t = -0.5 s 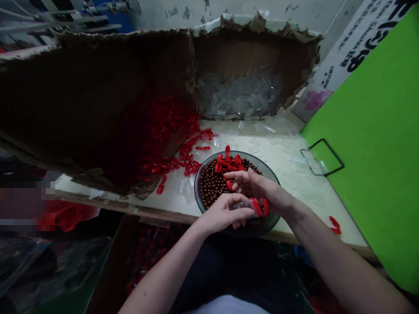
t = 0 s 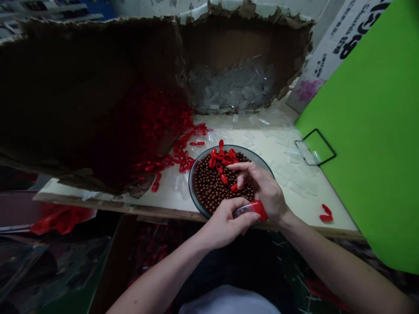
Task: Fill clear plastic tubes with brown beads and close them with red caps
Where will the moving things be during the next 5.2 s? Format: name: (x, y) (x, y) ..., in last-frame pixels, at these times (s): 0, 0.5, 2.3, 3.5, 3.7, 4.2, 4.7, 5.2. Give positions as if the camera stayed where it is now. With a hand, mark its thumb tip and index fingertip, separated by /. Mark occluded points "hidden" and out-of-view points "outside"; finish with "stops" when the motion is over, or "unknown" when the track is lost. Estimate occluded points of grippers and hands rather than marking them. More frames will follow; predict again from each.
clear plastic tube: hidden hidden hidden hidden (299, 174) (244, 193) (223, 188) (233, 185)
left hand: (261, 214)/(253, 222) (264, 221)/(258, 218) (177, 198)/(157, 182) (213, 185)/(213, 175) (212, 185)/(213, 175) (208, 188)/(215, 178) (207, 191)/(217, 178) (225, 192)/(229, 177)
right hand: (252, 164)/(231, 167) (273, 162)/(252, 164) (277, 182)/(274, 180) (293, 182)/(291, 178) (298, 175)/(294, 169) (247, 194)/(244, 196) (227, 192)/(224, 187) (238, 192)/(237, 181)

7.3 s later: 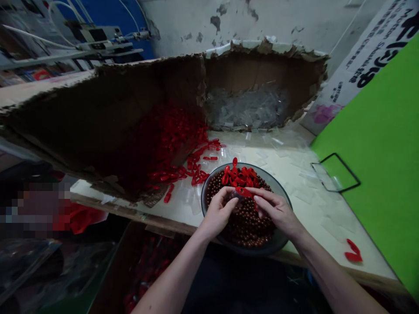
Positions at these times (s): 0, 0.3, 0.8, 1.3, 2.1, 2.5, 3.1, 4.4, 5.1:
clear plastic tube: (234, 197) (237, 199) (240, 202) (239, 200) (244, 212) (239, 211) (250, 212) hidden hidden
red plastic cap: (243, 192) (245, 194) (247, 199) (245, 196) (255, 211) (248, 213) (263, 211) hidden hidden
left hand: (239, 199)/(241, 194) (242, 201)/(245, 195) (242, 204)/(246, 193) (241, 199)/(243, 190) (254, 210)/(257, 213) (252, 210)/(250, 218) (256, 217)/(260, 207) (155, 252)/(156, 251) (225, 209)/(229, 200)
right hand: (255, 198)/(246, 189) (250, 199)/(245, 193) (250, 205)/(245, 203) (251, 201)/(246, 182) (247, 176)/(228, 173) (241, 181)/(225, 179) (278, 199)/(263, 190) (319, 215)/(326, 201) (256, 213)/(256, 214)

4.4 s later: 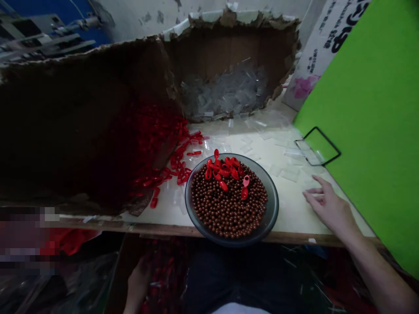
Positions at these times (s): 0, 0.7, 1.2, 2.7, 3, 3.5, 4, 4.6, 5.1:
clear plastic tube: hidden hidden (229, 199) (227, 197) (229, 192) (231, 196) (237, 194) (232, 197) (235, 205)
red plastic cap: hidden hidden hidden (249, 181) (248, 187) (243, 199) (231, 181) (236, 183) (241, 196)
left hand: (152, 258)/(154, 256) (210, 206)/(214, 195) (208, 205)/(215, 191) (233, 212)/(230, 192) (232, 206)/(230, 189) (228, 198)/(233, 192) (236, 195)/(237, 189) (235, 195)/(239, 188) (234, 201)/(238, 203)
right hand: (303, 192)/(310, 178) (243, 202)/(244, 203) (225, 206)/(223, 200) (248, 189)/(248, 181) (254, 188)/(254, 181) (243, 196)/(241, 187) (237, 178)/(240, 176) (245, 191)/(238, 179) (248, 166)/(231, 170)

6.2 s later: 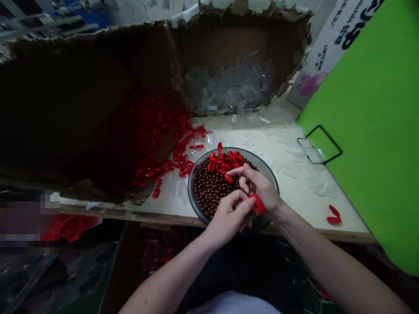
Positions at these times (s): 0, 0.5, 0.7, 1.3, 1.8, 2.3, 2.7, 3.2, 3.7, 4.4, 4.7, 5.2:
clear plastic tube: (249, 209) (152, 222) hidden hidden hidden hidden hidden hidden hidden hidden hidden hidden
red plastic cap: (258, 205) (152, 211) hidden hidden hidden hidden hidden hidden hidden hidden hidden hidden
clear plastic tube: hidden hidden hidden (291, 160) (247, 186) (237, 192) (236, 188) (231, 186) (232, 185) (224, 187) (224, 187) (226, 191)
left hand: (255, 198)/(252, 210) (159, 209)/(159, 207) unknown
right hand: (245, 164)/(229, 175) (277, 166)/(278, 160) (274, 168)/(274, 161) (291, 161)/(289, 155) (252, 187)/(246, 184) (238, 196)/(231, 194) (233, 197)/(231, 188) (234, 196)/(231, 177) (236, 195)/(229, 174) (243, 203)/(238, 199) (241, 197)/(239, 195) (225, 178)/(222, 169)

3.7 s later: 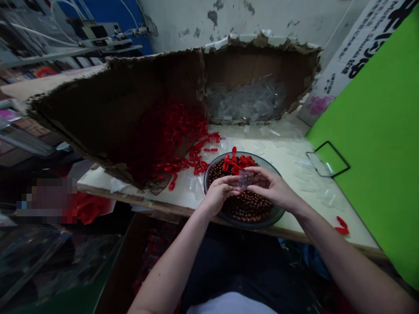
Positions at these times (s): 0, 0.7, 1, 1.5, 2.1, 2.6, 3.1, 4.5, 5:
clear plastic tube: (245, 180) (238, 182) (237, 182) (240, 185) (233, 176) (234, 177) (236, 181) (240, 181) (240, 181)
red plastic cap: hidden hidden hidden hidden hidden (247, 169) (256, 170) (244, 174) (245, 174)
left hand: (235, 191)/(243, 179) (241, 189)/(242, 178) (240, 192)/(242, 178) (243, 196)/(247, 183) (237, 183)/(237, 174) (232, 186)/(236, 174) (239, 177)/(238, 177) (243, 177)/(245, 176) (245, 176)/(247, 180)
right hand: (249, 188)/(243, 171) (252, 201)/(247, 198) (251, 195)/(249, 193) (241, 172)/(237, 166) (252, 174)/(251, 172) (247, 172)/(248, 169) (257, 174)/(254, 167) (255, 180)/(245, 170) (253, 177)/(246, 173)

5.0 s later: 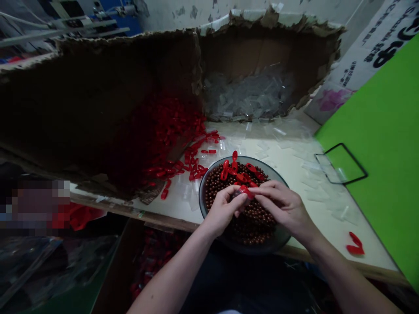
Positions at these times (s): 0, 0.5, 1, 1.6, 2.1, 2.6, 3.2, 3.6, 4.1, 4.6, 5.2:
clear plastic tube: (241, 199) (246, 207) (249, 208) (207, 210) (202, 218) hidden hidden hidden hidden hidden hidden
red plastic cap: (247, 191) (254, 206) (257, 203) (211, 196) (207, 204) hidden hidden hidden hidden hidden hidden
clear plastic tube: hidden hidden hidden hidden (301, 171) (261, 200) (256, 201) (252, 203) (247, 205) (243, 198) (240, 198)
left hand: (248, 194)/(249, 197) (255, 207)/(255, 213) (257, 203)/(257, 207) (203, 199)/(211, 197) (199, 204)/(201, 197) unknown
right hand: (257, 195)/(248, 189) (235, 173)/(215, 181) (268, 163)/(241, 164) (279, 178)/(281, 173) (293, 174)/(293, 165) (266, 203)/(262, 199) (258, 201)/(254, 203) (248, 209)/(244, 211) (247, 213)/(240, 202) (256, 197)/(250, 188) (252, 193)/(250, 190)

